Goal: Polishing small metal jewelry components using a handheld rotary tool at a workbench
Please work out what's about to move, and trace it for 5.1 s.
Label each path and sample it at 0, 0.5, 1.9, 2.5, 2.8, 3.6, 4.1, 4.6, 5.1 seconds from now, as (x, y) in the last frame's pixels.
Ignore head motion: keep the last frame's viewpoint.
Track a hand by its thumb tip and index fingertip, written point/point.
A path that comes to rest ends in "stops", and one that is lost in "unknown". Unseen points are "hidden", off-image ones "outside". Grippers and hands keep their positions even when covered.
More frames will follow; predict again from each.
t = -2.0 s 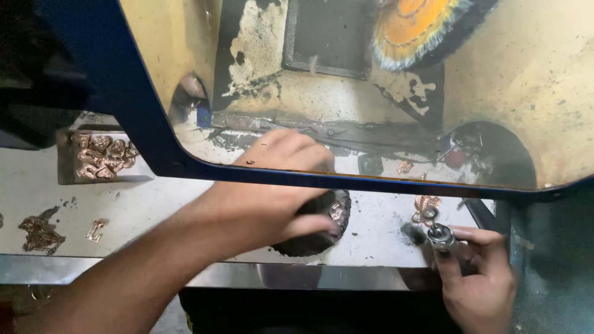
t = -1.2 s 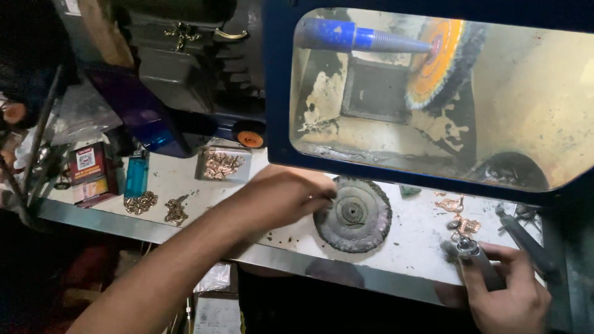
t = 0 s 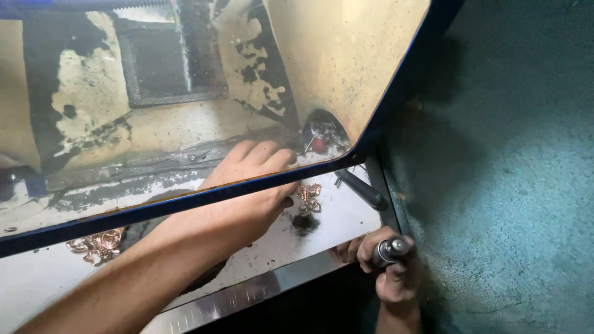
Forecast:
gray rotary tool handpiece: (386, 252) (381, 248) (295, 216) (288, 213) (296, 223) (277, 224) (265, 228) (265, 230) (269, 224)
small wheel brush bit: (398, 245) (385, 236) hidden hidden (264, 194) (246, 209) (229, 230) (230, 230) (235, 224)
left hand: (278, 183)/(285, 186) (263, 265)/(271, 240) (244, 202)/(230, 174) (238, 193)/(230, 186) (209, 231)/(204, 229) (226, 239)/(200, 214) (219, 234)/(216, 228) (216, 234)/(202, 229) (215, 235)/(199, 227)
right hand: (396, 266)/(391, 238) (388, 260)/(368, 241) (289, 226)/(298, 193) (280, 218)/(287, 190) (281, 230)/(293, 200) (273, 230)/(279, 206) (253, 244)/(263, 212) (252, 243)/(261, 215) (258, 234)/(267, 209)

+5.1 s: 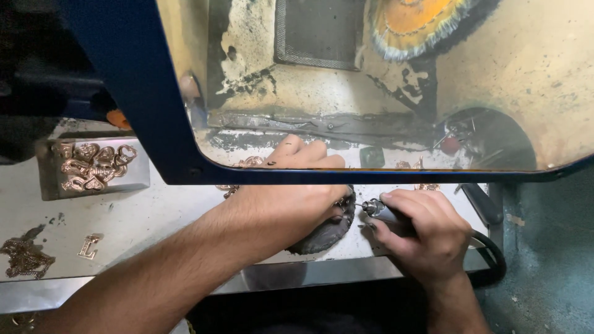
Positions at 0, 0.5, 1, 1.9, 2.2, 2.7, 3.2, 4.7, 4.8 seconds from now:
gray rotary tool handpiece: (385, 212) (393, 217) (381, 221) (385, 216) (398, 214) (386, 212) (395, 212) (397, 216) (388, 223)
small wheel brush bit: (349, 203) (355, 208) (344, 213) (349, 205) (363, 198) (350, 200) (359, 198) (362, 196) (351, 208)
left hand: (337, 209)/(327, 198) (340, 207)/(356, 195) (330, 189)/(330, 201) (327, 187)/(323, 206) (323, 190)/(322, 213) (327, 192)/(327, 214) (347, 194)/(327, 197) (323, 182)/(325, 198) (324, 182)/(327, 197)
right hand: (371, 219)/(386, 198) (374, 229)/(395, 202) (366, 233)/(382, 205) (370, 223)/(385, 199) (384, 221)/(405, 199) (372, 217)/(386, 196) (380, 222)/(400, 198) (383, 217)/(404, 203) (374, 229)/(394, 212)

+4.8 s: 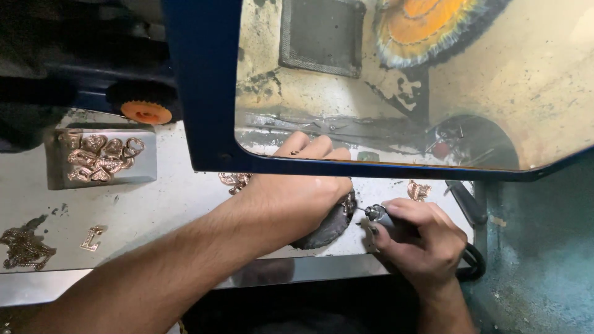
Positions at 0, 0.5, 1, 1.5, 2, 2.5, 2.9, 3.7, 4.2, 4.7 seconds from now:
gray rotary tool handpiece: (387, 219) (383, 213) (385, 213) (392, 212) (385, 211) (407, 204) (386, 222) (384, 219) (411, 227) (396, 227)
small wheel brush bit: (352, 205) (348, 207) (348, 207) (356, 204) (348, 203) (348, 205) (348, 207) (342, 212) (379, 201) (361, 204)
left hand: (329, 179)/(331, 193) (329, 183)/(328, 199) (330, 180)/(333, 193) (329, 181)/(330, 197) (331, 183)/(334, 194) (343, 187)/(335, 194) (333, 187)/(336, 194) (334, 182)/(334, 197) (332, 192)/(351, 192) (343, 212)/(329, 196)
right hand: (374, 224)/(393, 209) (371, 222)/(385, 200) (372, 222)/(385, 200) (376, 223)/(398, 204) (371, 220)/(387, 199) (395, 203)/(414, 193) (380, 227)/(391, 210) (377, 224)/(394, 222) (401, 224)/(415, 217) (384, 229)/(401, 216)

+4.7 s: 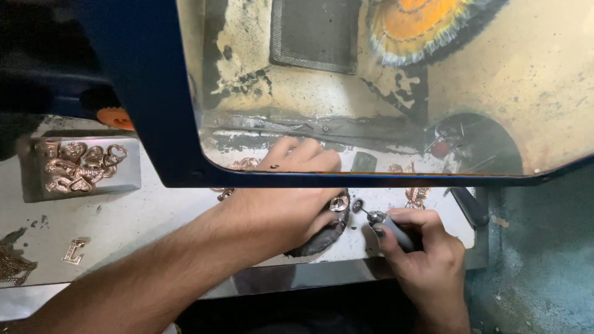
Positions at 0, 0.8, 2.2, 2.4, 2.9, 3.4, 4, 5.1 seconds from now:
gray rotary tool handpiece: (394, 230) (396, 229) (380, 229) (389, 225) (376, 226) (416, 227) (415, 228) (445, 247)
small wheel brush bit: (357, 206) (359, 208) (343, 215) (352, 208) (340, 214) (387, 204) (383, 200) (438, 217)
round rose-gold pendant: (339, 202) (337, 202) hidden (333, 212) (333, 215) (333, 213) (337, 216) hidden
left hand: (338, 216)/(322, 199) (340, 211)/(323, 195) (312, 184)/(320, 205) (325, 190)/(323, 206) (315, 180)/(321, 202) (316, 180)/(329, 191) (326, 182)/(317, 200) (324, 195)/(337, 184)
right hand: (381, 232)/(399, 218) (385, 229)/(400, 217) (368, 238)/(384, 218) (380, 226)/(391, 213) (366, 235)/(380, 218) (411, 227)/(422, 216) (406, 224)/(419, 214) (455, 242)/(456, 235)

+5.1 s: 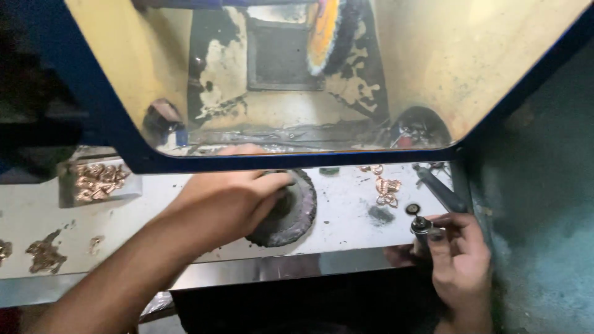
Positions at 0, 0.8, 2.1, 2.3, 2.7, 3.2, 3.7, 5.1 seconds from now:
gray rotary tool handpiece: (423, 237) (425, 247) (432, 270) (391, 285) (341, 283) (313, 260) (290, 264) (314, 270)
black-handled chuck key: (442, 191) (442, 191) (442, 191) (442, 191) (442, 191) (461, 198) (360, 257) (367, 280)
small wheel brush bit: (413, 209) (409, 234) (439, 277) (409, 281) (360, 269) (346, 226) (314, 214) (319, 261)
left hand: (280, 186)/(294, 177) (349, 166)/(346, 171) (277, 193)/(273, 199) (333, 273)/(342, 231) (351, 305)/(371, 249) (306, 271)/(330, 270) (282, 238)/(310, 255) (323, 274)/(333, 267)
right hand: (430, 230)/(434, 225) (434, 254)/(418, 236) (432, 282)/(448, 274) (398, 307)/(440, 264) (420, 241)/(443, 201) (475, 215)/(480, 190) (357, 267)/(353, 244) (359, 296)/(363, 250)

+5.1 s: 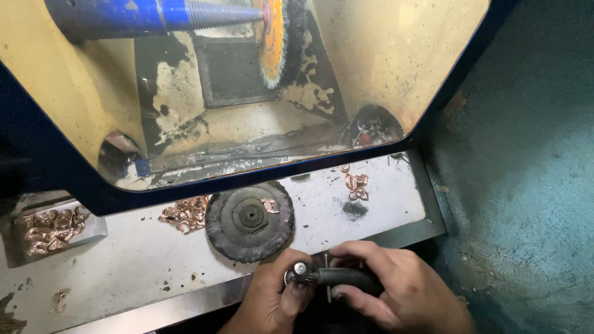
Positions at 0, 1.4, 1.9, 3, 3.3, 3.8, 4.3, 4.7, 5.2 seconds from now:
gray rotary tool handpiece: (295, 278) (298, 268) (308, 278) (309, 285) (307, 288) (306, 289) (305, 288) (307, 288) (311, 285)
black-handled chuck key: (345, 277) (346, 261) (374, 215) stops
small wheel brush bit: (300, 268) (299, 255) (313, 269) (373, 177) stops
left hand: (304, 281)/(314, 271) (306, 268)/(313, 270) (320, 281)/(325, 273) (328, 285)/(318, 278) (324, 289)/(320, 280) (316, 294)/(318, 278) (331, 281)/(320, 283) (334, 292)/(322, 279) (330, 293)/(321, 279)
right hand: (341, 294)/(338, 250) (366, 281)/(346, 275) (363, 300)/(352, 230) (393, 151)/(402, 155) (410, 174)/(401, 167) (421, 189)/(405, 182) (425, 191)/(409, 181) (426, 193)/(399, 181) (385, 155)/(383, 149)

